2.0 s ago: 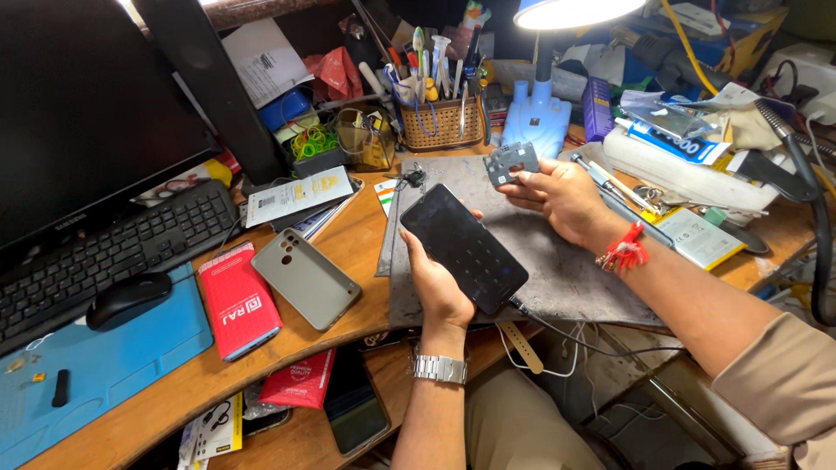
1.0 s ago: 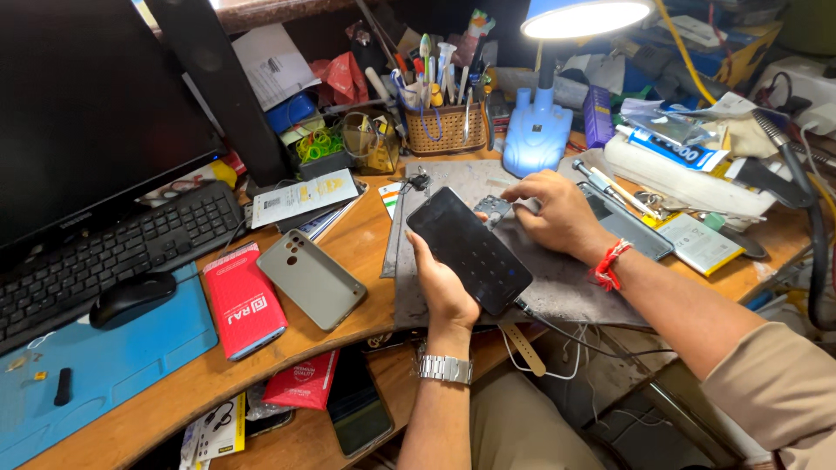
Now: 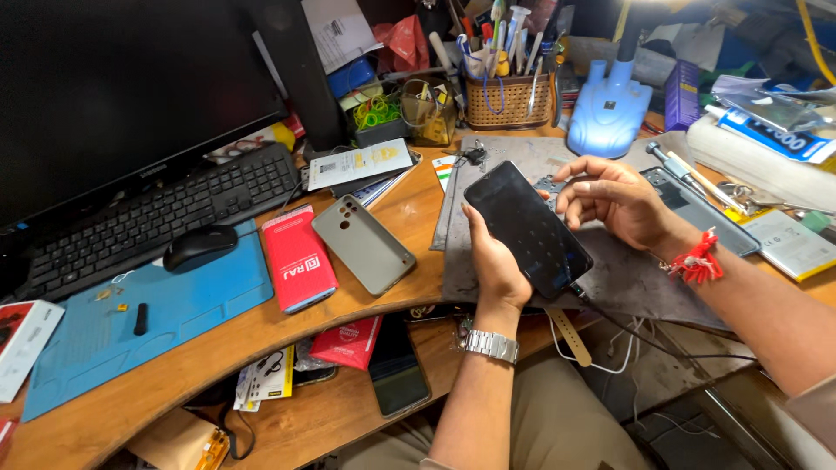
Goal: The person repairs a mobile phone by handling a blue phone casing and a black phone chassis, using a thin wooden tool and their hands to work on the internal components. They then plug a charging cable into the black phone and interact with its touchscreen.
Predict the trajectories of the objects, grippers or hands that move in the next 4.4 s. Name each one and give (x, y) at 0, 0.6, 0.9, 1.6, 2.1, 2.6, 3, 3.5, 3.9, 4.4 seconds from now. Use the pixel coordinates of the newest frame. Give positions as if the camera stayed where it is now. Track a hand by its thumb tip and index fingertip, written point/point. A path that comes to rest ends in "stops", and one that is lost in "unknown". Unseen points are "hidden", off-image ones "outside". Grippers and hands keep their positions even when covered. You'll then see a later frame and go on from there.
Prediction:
black smartphone: (526, 228) (530, 228) (532, 227) (532, 228) (530, 229) (530, 227) (530, 224) (515, 214) (533, 211) (698, 182)
left hand: (464, 204)/(523, 189) (463, 202)/(528, 190) (465, 202)/(527, 188) (467, 202)/(528, 189) (467, 202)/(525, 187) (468, 201)/(525, 187) (465, 201)/(526, 187) (458, 204)/(516, 186) (473, 195)/(531, 178) (480, 185)/(533, 172)
right hand: (580, 189)/(562, 184) (570, 208)/(547, 215) (575, 209)/(547, 218) (574, 212)/(553, 215) (574, 213)/(551, 216) (574, 214)/(549, 215) (566, 222)/(541, 214) (534, 276)/(547, 187) (558, 266)/(580, 179) (701, 231)/(754, 149)

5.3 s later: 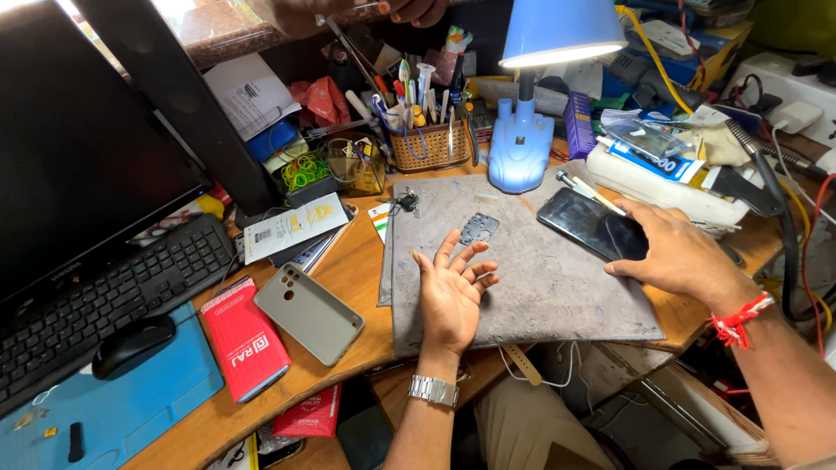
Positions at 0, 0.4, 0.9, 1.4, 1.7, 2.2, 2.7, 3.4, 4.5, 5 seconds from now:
black smartphone: (594, 226) (580, 233) (604, 234) (673, 209) (650, 228) (659, 234) stops
small grey phone cover plate: (479, 228) (479, 228) (479, 228) (479, 228) (479, 228) (479, 228) (479, 228) (479, 228) (657, 145) (601, 172)
blue phone back casing: hidden hidden (588, 246) (651, 229) (631, 242) hidden hidden hidden hidden hidden
left hand: (413, 251)/(460, 229) (407, 272)/(447, 243) (418, 267)/(455, 251) (420, 247)/(458, 237) (416, 254)/(454, 243) (422, 251)/(454, 234) (427, 252)/(454, 237) (450, 300)/(435, 274) outside/(265, 457) (288, 464)/(236, 464)
right hand: (608, 270)/(621, 201) (602, 276)/(597, 218) (610, 273)/(610, 224) (670, 253)/(685, 213) (656, 270)/(669, 234) (600, 280)/(614, 257) (567, 274)/(564, 262) (569, 283)/(569, 270) (666, 142)/(647, 142) (591, 183)/(595, 167)

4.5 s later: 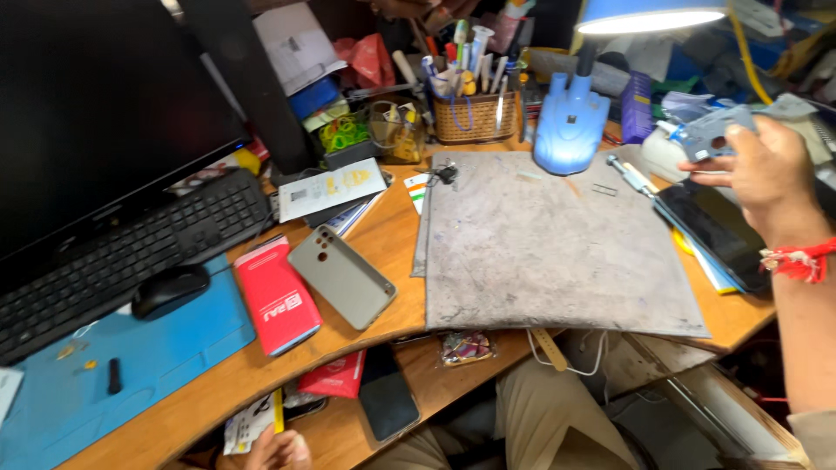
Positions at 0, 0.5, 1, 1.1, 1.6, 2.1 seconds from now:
small grey phone cover plate: (716, 133) (646, 158) hidden hidden hidden hidden
red RAJ phone packet: (277, 295) (277, 295) (277, 295) (262, 307) (247, 316) (276, 295)
left hand: (298, 427)/(277, 412) (307, 419)/(257, 414) (307, 355)/(241, 348) (308, 343)/(228, 341) (279, 338)/(159, 363) (304, 308)/(189, 325)
right hand: (727, 131)/(705, 129) (633, 170)/(639, 154) (546, 231)/(560, 213) (476, 280)/(485, 253) (364, 345)/(360, 315) (280, 318)/(268, 305)

